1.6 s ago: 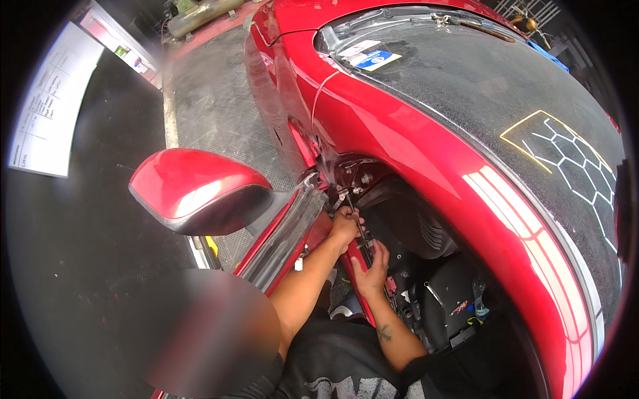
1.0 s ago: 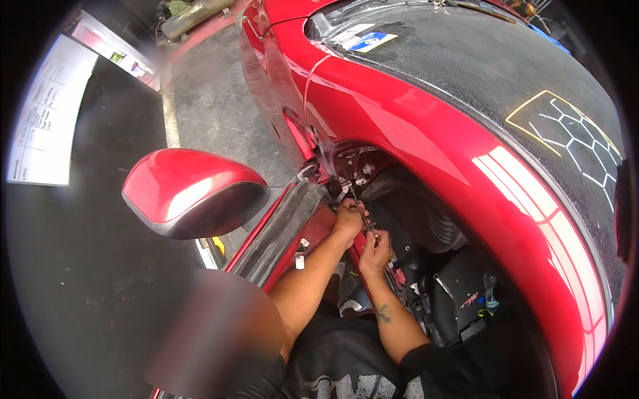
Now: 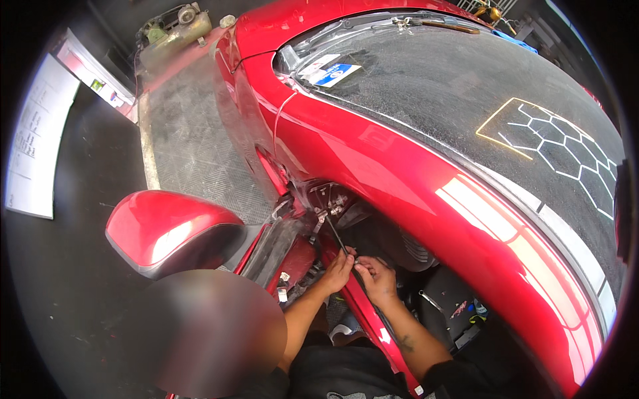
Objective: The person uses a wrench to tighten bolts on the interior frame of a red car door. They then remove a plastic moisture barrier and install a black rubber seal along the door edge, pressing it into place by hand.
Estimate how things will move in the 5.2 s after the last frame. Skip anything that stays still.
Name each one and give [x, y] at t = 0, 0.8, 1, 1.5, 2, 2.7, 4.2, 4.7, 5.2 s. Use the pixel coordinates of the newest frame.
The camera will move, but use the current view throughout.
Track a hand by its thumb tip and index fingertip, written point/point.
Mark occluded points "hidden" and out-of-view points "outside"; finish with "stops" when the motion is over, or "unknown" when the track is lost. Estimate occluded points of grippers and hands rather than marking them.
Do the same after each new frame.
metal socket wrench: [337, 237] [340, 239] [337, 236] [352, 256] [429, 348] [451, 331] hidden hidden hidden
red car door: [282, 259] [282, 259] [282, 259] [282, 259] [282, 259] [282, 259] [282, 259] [282, 259] outside
black rubber door seal: hidden hidden hidden [194, 259] [194, 259] [194, 259] [194, 259] [194, 259] outside
left hand: [350, 254]/[351, 250] [356, 262]/[356, 261] [356, 258]/[357, 260] [358, 273]/[350, 262] [307, 353]/[305, 354] [288, 377]/[282, 375] outside outside outside
right hand: [358, 269]/[361, 261] [355, 263]/[356, 258] [357, 258]/[355, 256] [371, 268]/[365, 268] [438, 345]/[440, 343] [458, 343]/[466, 340] [388, 385]/[388, 385] outside outside

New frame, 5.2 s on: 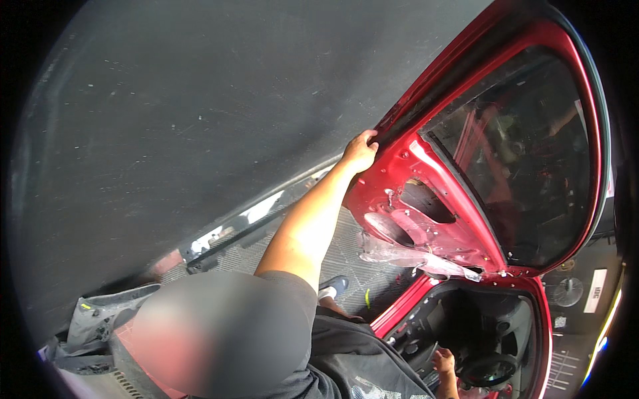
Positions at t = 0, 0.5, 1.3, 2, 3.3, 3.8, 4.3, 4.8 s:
red car door: [454, 190] [456, 186] [455, 184] [472, 201] [436, 189] [415, 202] [417, 183] [419, 175]
black rubber door seal: [391, 125] [393, 128] [383, 136] [393, 138] hidden [380, 149] [362, 146] [368, 140]
left hand: [375, 142]/[373, 136] [377, 137]/[374, 135] [371, 145]/[371, 143] [386, 149]/[385, 147] [398, 178]/[393, 172] [372, 158]/[377, 157] [358, 145]/[361, 149] [360, 136]/[368, 140]
right hand: [436, 351]/[437, 349] [423, 354]/[425, 351] [416, 354]/[418, 352] [420, 360]/[421, 358] [426, 368]/[428, 367] unknown

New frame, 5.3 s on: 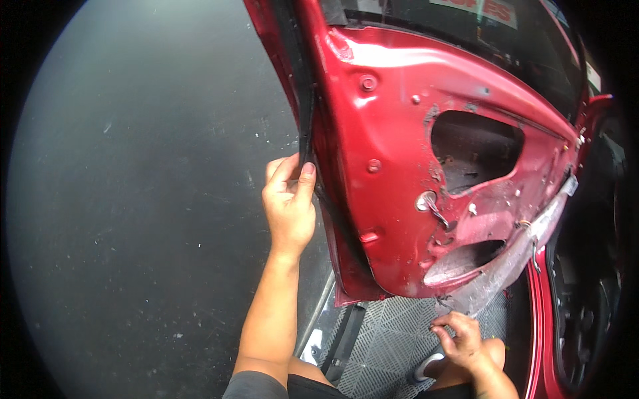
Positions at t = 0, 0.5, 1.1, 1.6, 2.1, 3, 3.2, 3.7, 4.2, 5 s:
red car door: [459, 115] [423, 129] [402, 162] [399, 125] [388, 115] [399, 140] [394, 143] [390, 145] [372, 160] [392, 142]
black rubber door seal: [307, 150] [306, 177] [313, 224] [306, 214] [308, 219] [297, 222] [294, 225] [289, 230] [285, 235] [299, 223]
small white plastic clip: [431, 327] [407, 329] [399, 312] [314, 235] [293, 227] [291, 238] [290, 238] hidden hidden hidden
left hand: [312, 166]/[307, 154] [301, 185]/[308, 174] [316, 237]/[309, 221] [297, 227]/[302, 220] [316, 234]/[296, 210] [297, 239]/[300, 219] [296, 241]/[300, 221] [297, 243]/[300, 226] [290, 248]/[292, 225] [296, 240]/[294, 217]
right hand: [438, 332]/[439, 327] [409, 328]/[407, 325] [402, 314]/[404, 311] [331, 239]/[319, 237] [307, 223]/[291, 223] [301, 238]/[303, 243] [302, 238]/[300, 242] [298, 237]/[295, 235] [295, 250]/[295, 238] [303, 260]/[294, 242]

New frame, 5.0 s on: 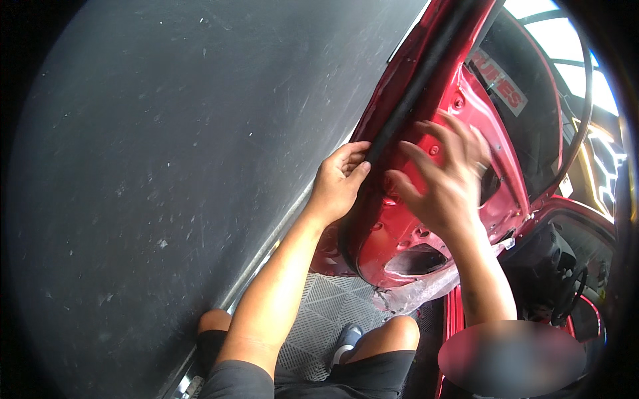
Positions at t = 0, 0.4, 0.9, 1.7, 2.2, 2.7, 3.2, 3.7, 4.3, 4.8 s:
red car door: [489, 135] [483, 135] [491, 142] [445, 168] [441, 175] [443, 173] [453, 179] [460, 183] [401, 228] [391, 238]
black rubber door seal: [374, 152] [376, 140] [394, 140] [342, 235] [340, 241] [342, 224] [350, 220] [356, 217] [354, 247] [352, 255]
left hand: [367, 164]/[367, 146] [373, 145]/[367, 139] [388, 144]/[382, 137] [340, 249]/[335, 243] [334, 251]/[332, 248] [336, 231]/[334, 229] [349, 230]/[343, 225] [355, 230]/[354, 226] [370, 271]/[368, 267] [364, 270]/[363, 270]
right hand: [408, 174]/[416, 155] [464, 247]/[472, 238] [466, 181]/[474, 168] [427, 200]/[433, 202] [423, 203]/[430, 201] [425, 198]/[431, 200] [433, 196]/[446, 193] [440, 196]/[451, 191] [434, 207]/[441, 194] [432, 242]/[453, 236]

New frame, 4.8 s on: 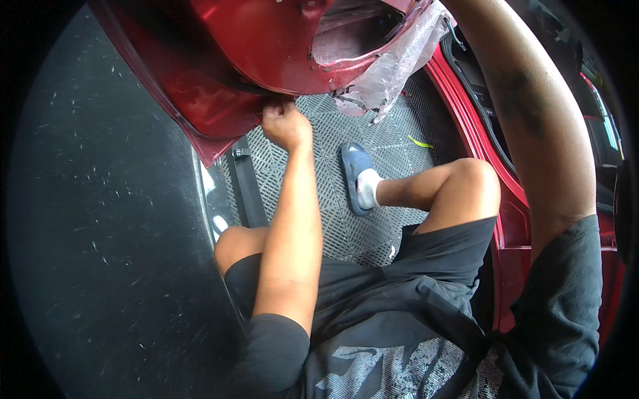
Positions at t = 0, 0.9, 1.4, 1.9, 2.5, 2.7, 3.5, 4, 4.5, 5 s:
red car door: [290, 25] outside outside outside outside outside [327, 23] stops
black rubber door seal: [255, 90] [230, 105] [231, 104] [244, 111] [285, 112] [308, 108] [361, 122] [366, 116] [361, 111] [389, 106]
clear plastic moisture barrier sheet: [394, 68] [475, 23] outside outside outside [379, 13] stops
left hand: [288, 94]/[288, 95] [292, 89]/[288, 86] [294, 84]/[292, 82] [297, 85]/[293, 82] [325, 95]/[315, 89] [326, 98]/[313, 93] [381, 97]/[372, 93] [339, 83]/[341, 75] [342, 82]/[348, 77] [414, 87]/[408, 86]
right hand: outside [523, 29]/[509, 19] unknown

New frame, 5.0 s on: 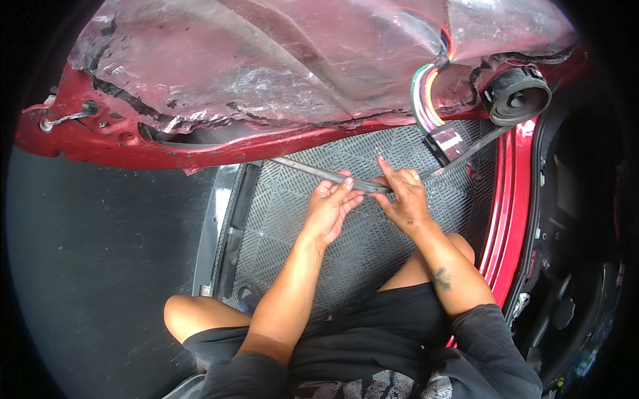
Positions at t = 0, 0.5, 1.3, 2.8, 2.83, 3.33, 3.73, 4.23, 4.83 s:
black rubber door seal: [357, 185] [375, 179] [466, 141] hidden hidden [371, 161] [366, 161] [368, 158] [373, 156]
left hand: [346, 181]/[349, 175] [371, 173]/[370, 169] [425, 154]/[417, 149] [405, 145]/[407, 140] [409, 145]/[410, 138] [379, 164]/[372, 155] [372, 159]/[369, 150] stops
right hand: [376, 195]/[379, 159] [412, 189]/[413, 175] unknown

